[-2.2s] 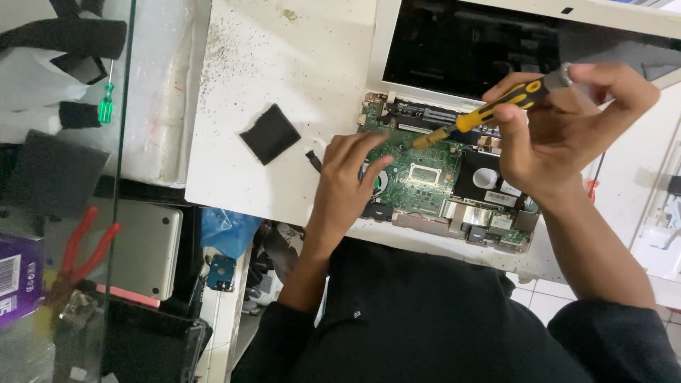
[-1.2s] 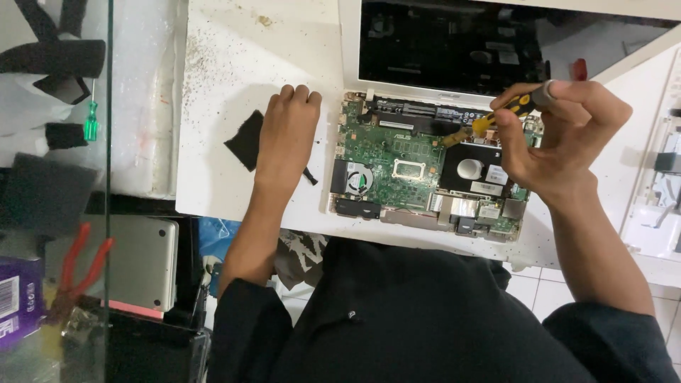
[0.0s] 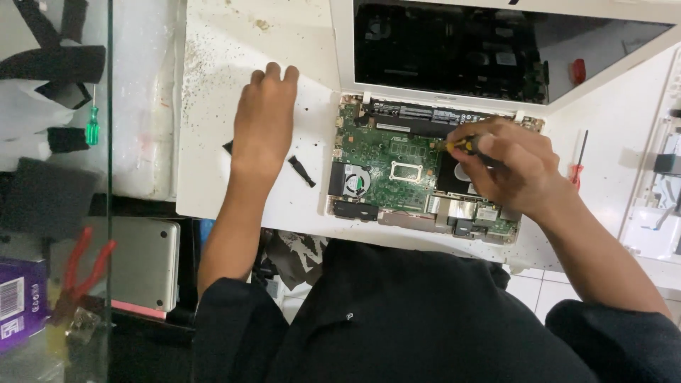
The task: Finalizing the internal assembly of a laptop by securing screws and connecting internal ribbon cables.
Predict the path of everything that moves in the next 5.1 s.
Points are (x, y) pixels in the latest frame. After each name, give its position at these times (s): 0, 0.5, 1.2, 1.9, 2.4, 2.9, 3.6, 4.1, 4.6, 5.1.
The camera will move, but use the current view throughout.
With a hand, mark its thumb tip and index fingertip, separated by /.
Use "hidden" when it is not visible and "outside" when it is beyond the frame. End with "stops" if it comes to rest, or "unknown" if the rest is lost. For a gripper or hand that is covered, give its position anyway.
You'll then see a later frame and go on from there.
yellow and black screwdriver: (468, 145) (462, 137) (448, 147) (440, 145) (435, 144) (444, 146) hidden hidden (448, 144) (482, 137)
left hand: (259, 106)/(285, 89) (402, 161)/(410, 153) (410, 179)/(420, 152) (408, 191)/(428, 156) (407, 194)/(427, 156) (406, 191)/(428, 156) (409, 193)/(429, 151) (412, 196)/(431, 153) (408, 204)/(432, 154) (405, 180)/(420, 157)
right hand: (457, 151)/(477, 145) (456, 136)/(489, 127) (506, 159)/(489, 160) (470, 155)/(437, 138) (486, 148)/(427, 134) (500, 136)/(473, 117) (495, 165)/(431, 131) (501, 162)/(439, 128) (467, 161)/(468, 137) (499, 149)/(491, 126)

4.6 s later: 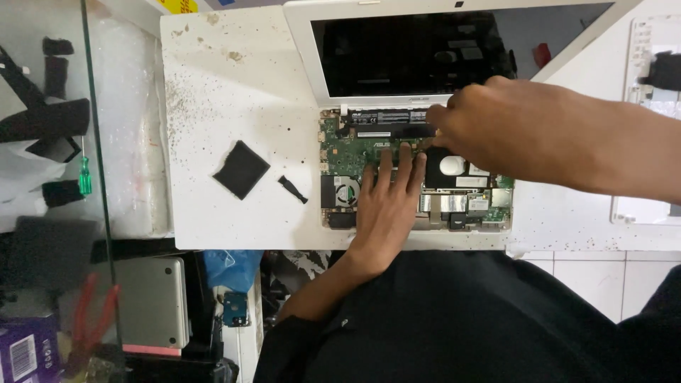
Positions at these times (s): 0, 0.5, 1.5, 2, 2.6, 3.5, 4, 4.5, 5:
yellow and black screwdriver: (434, 140) (465, 129) (520, 129) (472, 151) (412, 132) (365, 111) (361, 113) (330, 113) (330, 114)
tiny black screw: hidden hidden (403, 176) (382, 183) (344, 157) hidden hidden hidden hidden
left hand: (407, 204)/(422, 152) (400, 181)/(410, 156) (404, 184)/(389, 172) (384, 187)/(376, 179) (346, 163)/(338, 151) (347, 156)/(341, 142) (347, 158)/(342, 141) (346, 159)/(341, 143) (351, 152)/(324, 128)
right hand: (455, 154)/(453, 131) (482, 138)/(471, 118) (548, 135)/(529, 108) (493, 152)/(480, 139) (433, 135)/(442, 106) (360, 113)/(369, 90) (355, 114)/(360, 91) (359, 113)/(325, 112) (352, 121)/(303, 126)

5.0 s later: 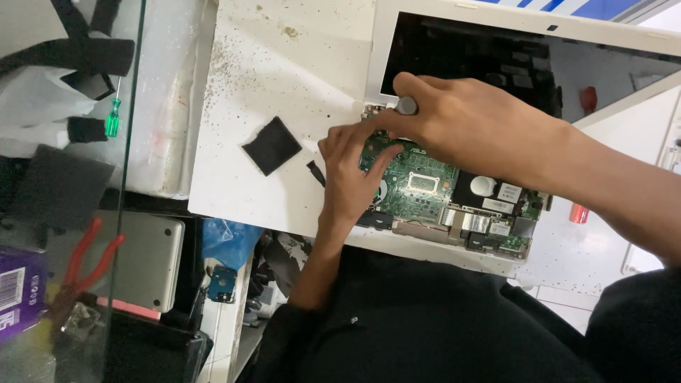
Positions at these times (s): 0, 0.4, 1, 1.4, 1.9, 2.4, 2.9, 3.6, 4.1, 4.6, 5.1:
left hand: (402, 151)/(383, 121) (395, 134)/(401, 128) (399, 177)/(385, 153) (407, 184)/(387, 153) (404, 188)/(387, 151) (411, 187)/(388, 154) (410, 186)/(388, 154) (411, 185)/(387, 150) (411, 187)/(388, 152) (411, 188)/(388, 151) (335, 138)/(329, 123)
right hand: (420, 120)/(373, 115) (436, 124)/(401, 117) (405, 107)/(425, 132) (421, 136)/(383, 130) (420, 129)/(381, 114) (402, 116)/(414, 123) (419, 110)/(420, 132) (420, 126)/(435, 148) (415, 126)/(406, 128) (415, 113)/(406, 122) (446, 108)/(457, 120)

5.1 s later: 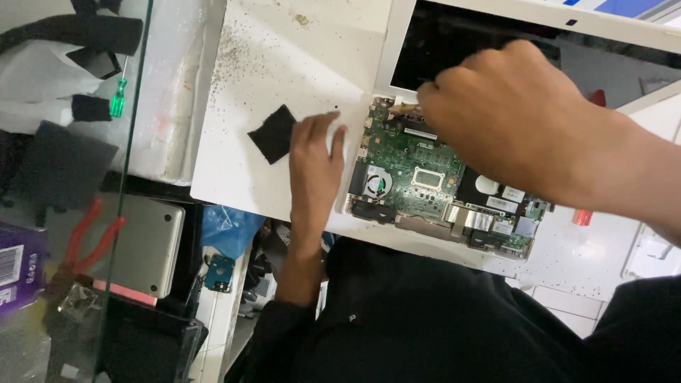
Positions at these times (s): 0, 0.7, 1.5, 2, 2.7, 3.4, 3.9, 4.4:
yellow and black screwdriver: (415, 107) (539, 176) (536, 187) (543, 187) (555, 187) (612, 180) (552, 164) (538, 158)
tiny black screw: (336, 106) (386, 129) (440, 170) (450, 169) (463, 167) (501, 159) hidden hidden
left hand: (344, 129)/(339, 113) (382, 133)/(381, 125) (429, 165)/(433, 159) (438, 164)/(443, 156) (449, 165)/(456, 156) (494, 163)/(492, 156) (467, 169)/(473, 156) (461, 168)/(469, 155)
right hand: (460, 101)/(469, 114) (540, 202)/(540, 166) (532, 205)/(536, 174) (539, 205)/(542, 176) (550, 205)/(555, 176) (625, 179)/outside (529, 163)/(586, 146) (514, 162)/(556, 138)

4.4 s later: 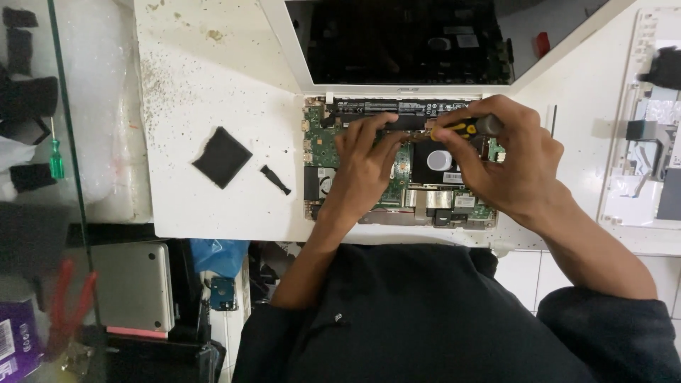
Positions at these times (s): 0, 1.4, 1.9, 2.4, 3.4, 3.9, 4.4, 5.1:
yellow and black screwdriver: (453, 130) (410, 128) hidden hidden hidden hidden (415, 123) (416, 166)
tiny black screw: hidden hidden hidden hidden hidden hidden (264, 159) (283, 154)
left hand: (400, 149)/(404, 134) (420, 143)/(433, 125) (420, 139)/(435, 109) (398, 124)/(426, 124) (411, 129)/(421, 139) (412, 134)/(427, 115) (400, 160)/(399, 123) (276, 159)/(269, 151)
right hand: (432, 138)/(464, 106) (438, 145)/(404, 121) (435, 131)/(422, 124) (442, 125)/(409, 116) (447, 143)/(425, 140) (442, 142)/(438, 154) (436, 115)/(447, 102) (453, 185)/(428, 152)

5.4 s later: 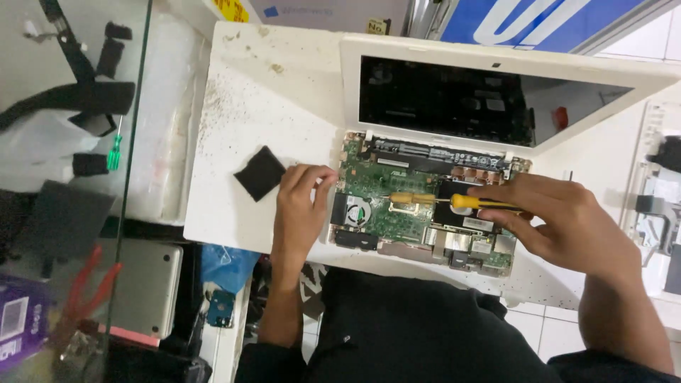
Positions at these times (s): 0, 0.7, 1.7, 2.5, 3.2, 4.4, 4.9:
yellow and black screwdriver: (462, 201) (515, 210) (547, 211) (493, 173) (442, 152) (433, 162) hidden
tiny black screw: (336, 177) (422, 191) (440, 180) hidden hidden hidden hidden
left hand: (335, 178)/(335, 174) (415, 192)/(417, 186) (430, 175)/(440, 173) (424, 166)/(439, 160) (395, 174)/(411, 172) (427, 177)/(422, 158) (404, 155)/(411, 163)
right hand: (488, 224)/(472, 193) (529, 225)/(525, 200) (557, 223)/(658, 224) (478, 175)/(552, 156) (424, 162)/(444, 121) (421, 177)/(439, 162) (444, 170)/(400, 143)

